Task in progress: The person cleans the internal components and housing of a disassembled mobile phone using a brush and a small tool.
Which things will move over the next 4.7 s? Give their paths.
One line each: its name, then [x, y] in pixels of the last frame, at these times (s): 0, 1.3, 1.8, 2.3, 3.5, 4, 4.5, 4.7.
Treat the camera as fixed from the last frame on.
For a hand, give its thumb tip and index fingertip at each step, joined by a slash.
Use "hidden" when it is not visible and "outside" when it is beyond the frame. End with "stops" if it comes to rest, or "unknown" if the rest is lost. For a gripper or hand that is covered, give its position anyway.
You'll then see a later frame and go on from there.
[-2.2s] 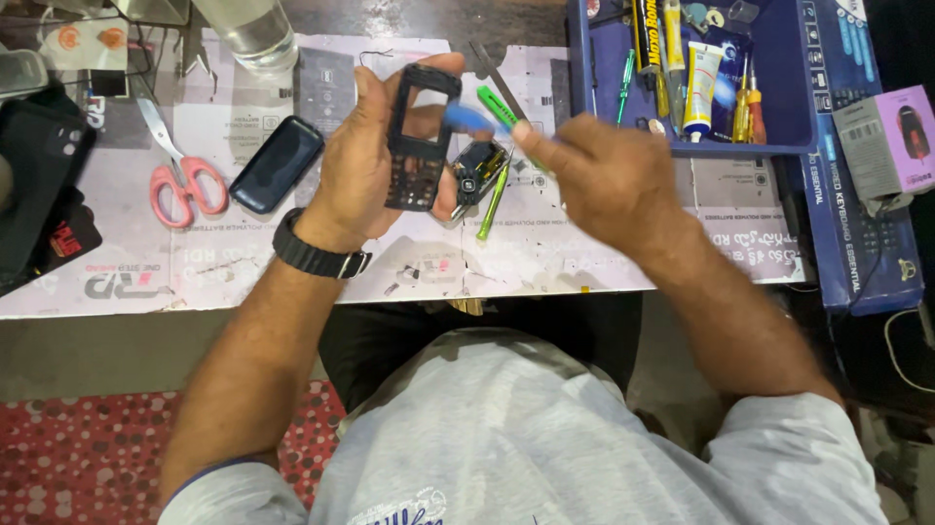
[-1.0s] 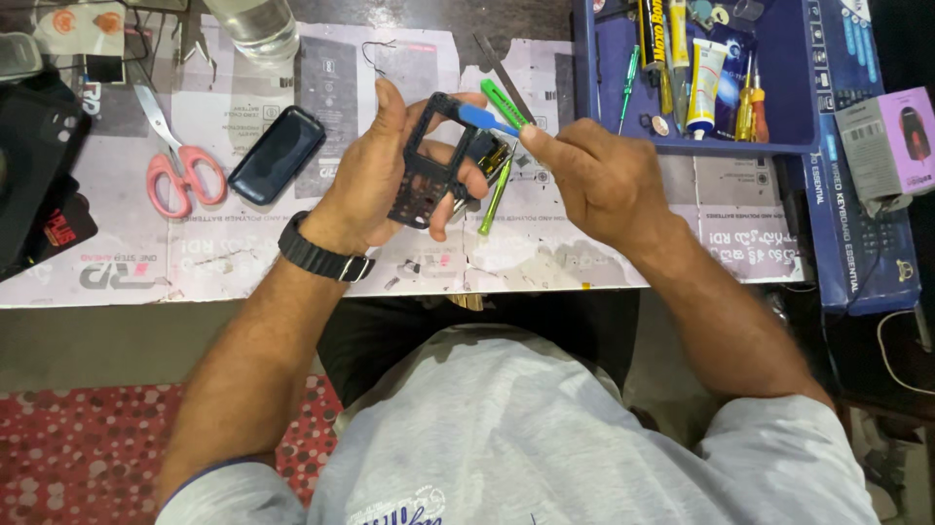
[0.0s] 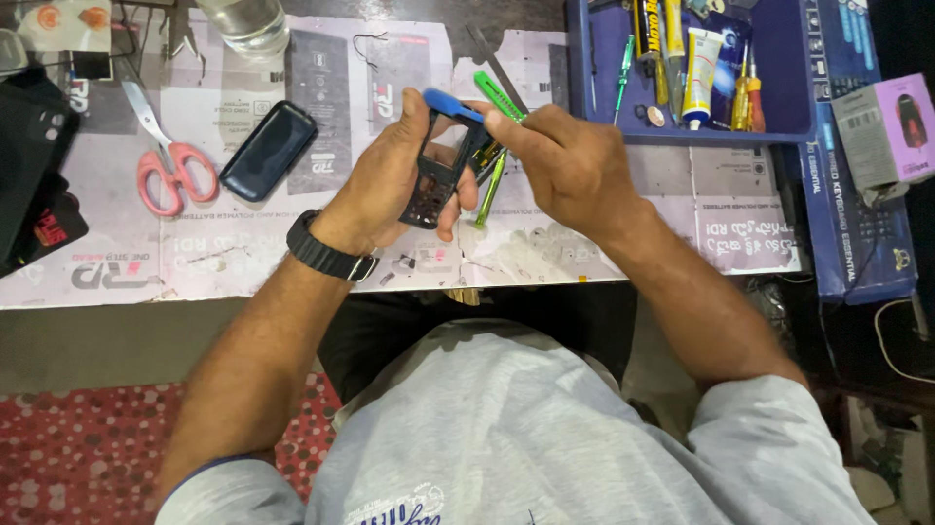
blue toothbrush: [460, 109] [471, 113] [492, 132] [467, 115] [462, 122] [468, 121] [457, 172] [488, 119]
black phone front housing: [440, 168] [428, 166] [397, 152] [413, 153] [423, 168] [419, 164] [407, 158] [404, 146]
left hand: [396, 88]/[490, 111] [386, 91]/[480, 114] [344, 72]/[456, 92] [368, 78]/[467, 96] [353, 83]/[478, 118] [361, 84]/[476, 116] [359, 86]/[460, 130] [361, 82]/[442, 139]
right hand: [525, 141]/[495, 117] [532, 146]/[503, 122] [545, 151]/[516, 130] [526, 146]/[499, 123] [522, 154]/[494, 133] [522, 153]/[498, 126] [519, 183]/[489, 162] [534, 164]/[511, 144]

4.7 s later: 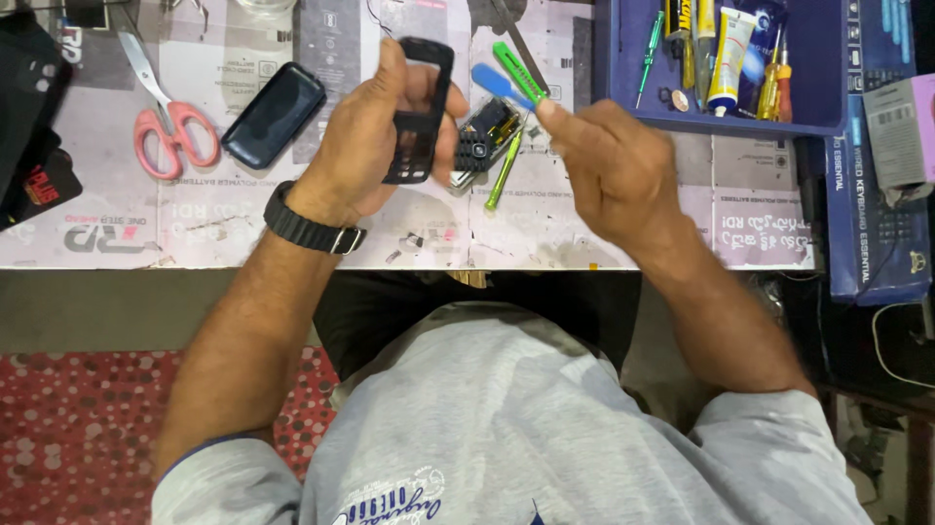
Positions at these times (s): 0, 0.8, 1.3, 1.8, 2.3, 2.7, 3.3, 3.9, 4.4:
blue toothbrush: [508, 90] [428, 92] [433, 129] [441, 77] [442, 107] [448, 116] [449, 91] [443, 118] [439, 78]
black phone front housing: [418, 117] [404, 84] [370, 70] [406, 75] [384, 67] [384, 68] [399, 72] [382, 64] [388, 59]
left hand: [375, 44]/[458, 111] [307, 29]/[445, 70] [261, 26]/[417, 49] [294, 20]/[438, 46] [273, 14]/[422, 39] [278, 11]/[425, 39] [296, 18]/[436, 45] [283, 17]/[426, 35] [277, 4]/[428, 26]
right hand: [554, 142]/[532, 119] [490, 145]/[469, 114] [489, 175]/[464, 140] [496, 147]/[473, 109] [493, 166]/[472, 131] [499, 165]/[478, 131] [502, 156]/[483, 121] [494, 159]/[471, 123] [499, 152]/[477, 112]

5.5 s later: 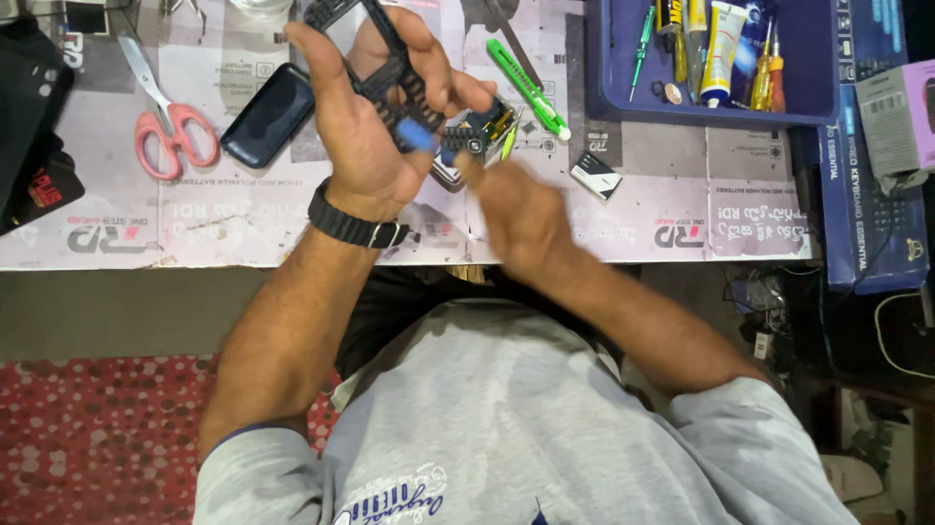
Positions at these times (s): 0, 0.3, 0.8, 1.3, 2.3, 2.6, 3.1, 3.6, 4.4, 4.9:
blue toothbrush: [428, 143] [428, 121] [412, 133] [414, 148] [416, 142] [574, 96] [545, 108] [520, 104] [512, 103] [470, 157]
black phone front housing: [380, 76] [404, 82] [388, 74] [371, 66] [393, 79] [411, 107] [428, 96] [417, 95] stops
black rubber phone keypad: [462, 144] [462, 144] [462, 144] [462, 144] [462, 144] [462, 144] [492, 147] [541, 120] [465, 106] [466, 131]
left hand: [281, 42]/[419, 56] [306, 51]/[442, 61] [277, 48]/[439, 55] [268, 34]/[422, 43] [321, 42]/[434, 46] [429, 80]/[410, 81] [466, 175]/[445, 139] [485, 163]/[469, 142] [451, 144]/[446, 136] [451, 160]/[456, 153]
right hand: [491, 190]/[469, 153] [469, 178]/[452, 143] [477, 166]/[454, 134] [483, 178]/[455, 145] [483, 170]/[457, 139] [568, 131]/[576, 92] [547, 137]/[555, 103] [502, 149]/[516, 78] [505, 148]/[507, 107] [508, 195]/[494, 152]

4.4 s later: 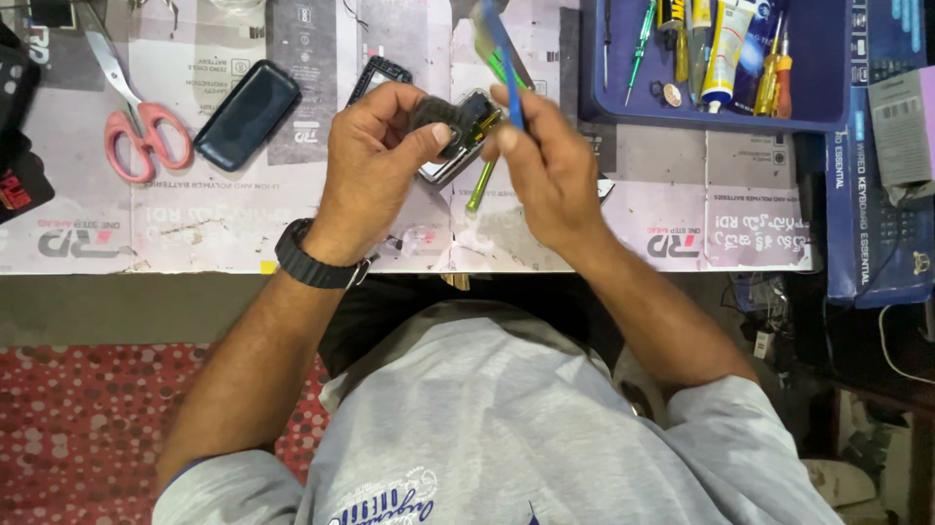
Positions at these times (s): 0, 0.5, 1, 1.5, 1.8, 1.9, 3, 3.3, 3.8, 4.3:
blue toothbrush: [511, 85] [464, 145] [465, 143] [462, 148] [474, 149] [462, 130] [540, 70] [523, 93] [512, 111] [502, 97]
black rubber phone keypad: [437, 118] [444, 145] [444, 137] [453, 149] [456, 147] [455, 137] [528, 45] [530, 65] [507, 90] [501, 82]
left hand: [444, 129]/[438, 120] [443, 147]/[449, 139] [438, 138]/[443, 138] [454, 149]/[460, 145] [450, 145]/[459, 140] [448, 136]/[455, 133] [494, 92]/[504, 86] [492, 106]/[499, 103] [476, 115]/[482, 116] [471, 109]/[474, 112]
right hand: [502, 135]/[506, 88] [505, 186]/[489, 141] [511, 187]/[492, 142] [505, 189]/[488, 142] [510, 187]/[496, 140] [510, 183]/[497, 136] [588, 118]/[577, 73] [570, 133]/[560, 90] [556, 143]/[545, 103] [556, 130]/[540, 90]

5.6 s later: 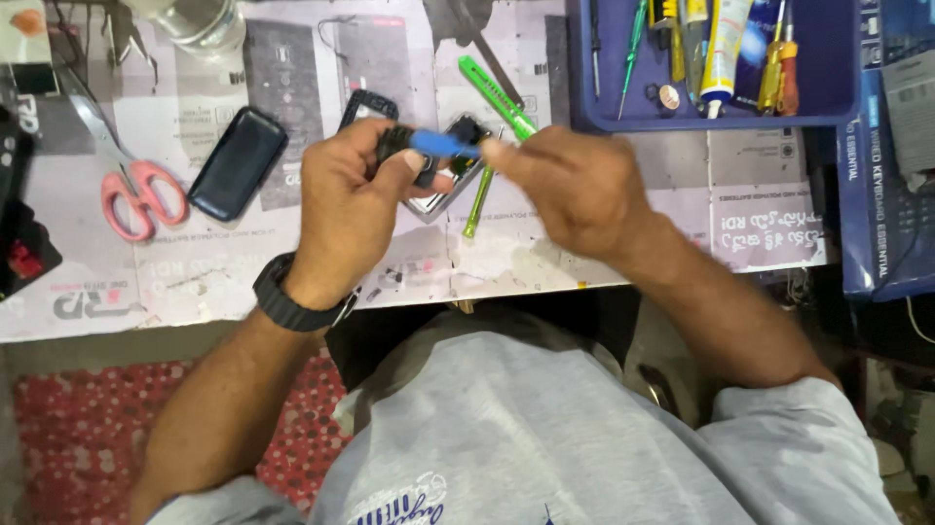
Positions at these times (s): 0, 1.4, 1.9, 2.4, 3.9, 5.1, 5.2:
blue toothbrush: [453, 147] [495, 111] [493, 80] [498, 91] [438, 158] [442, 159] [454, 141]
black rubber phone keypad: [408, 153] [398, 142] [405, 120] [412, 139] [418, 153] [421, 151] [428, 156]
left hand: [422, 153]/[441, 147] [402, 143]/[423, 131] [398, 142]/[413, 107] [436, 166]/[395, 108] [427, 170]/[418, 130] [431, 174]/[423, 129] [432, 177]/[423, 129]
right hand: [522, 149]/[487, 125] [518, 155]/[506, 106] [446, 134]/[453, 74] [451, 146]/[461, 93] [504, 110]/[474, 114] [504, 115]/[480, 119] [513, 110]/[486, 113]

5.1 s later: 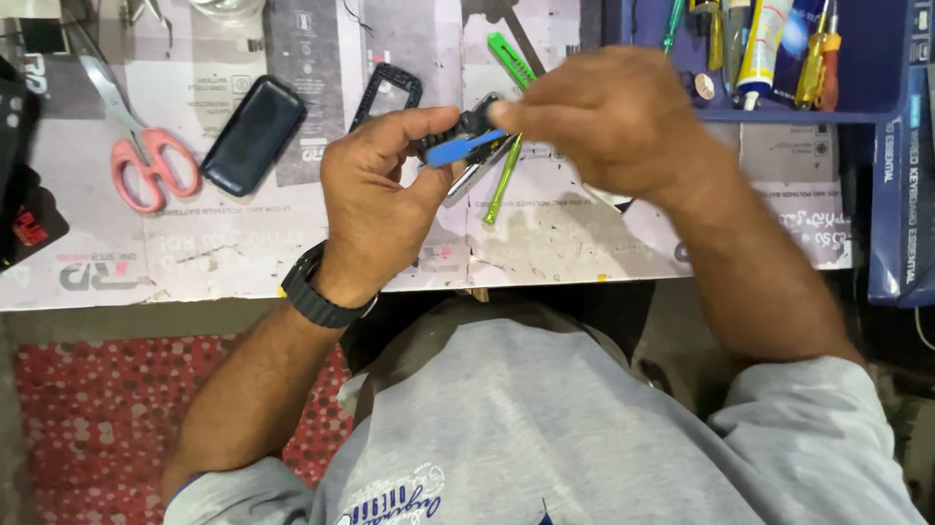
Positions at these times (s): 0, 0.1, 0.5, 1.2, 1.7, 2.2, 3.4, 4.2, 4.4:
blue toothbrush: [469, 144] [482, 126] [473, 143] [471, 146] [476, 139] [533, 103] [486, 117] [462, 140] [497, 113]
black rubber phone keypad: [446, 136] [453, 141] [448, 135] [456, 138] [447, 138] [434, 152] [430, 169] [421, 162] [416, 153]
left hand: [455, 160]/[450, 113] [455, 163]/[450, 113] [453, 162]/[448, 114] [458, 165]/[459, 119] [456, 164]/[453, 116] [448, 177]/[433, 127] [448, 172]/[410, 104] [435, 164]/[376, 97] [431, 160]/[367, 106]
right hand: [535, 101]/[511, 104] [545, 97]/[517, 98] [544, 95]/[517, 104] [538, 120]/[507, 112] [533, 118]/[507, 108] [577, 103]/[557, 77] [544, 117]/[522, 103] [520, 132]/[500, 112] [545, 123]/[524, 101]

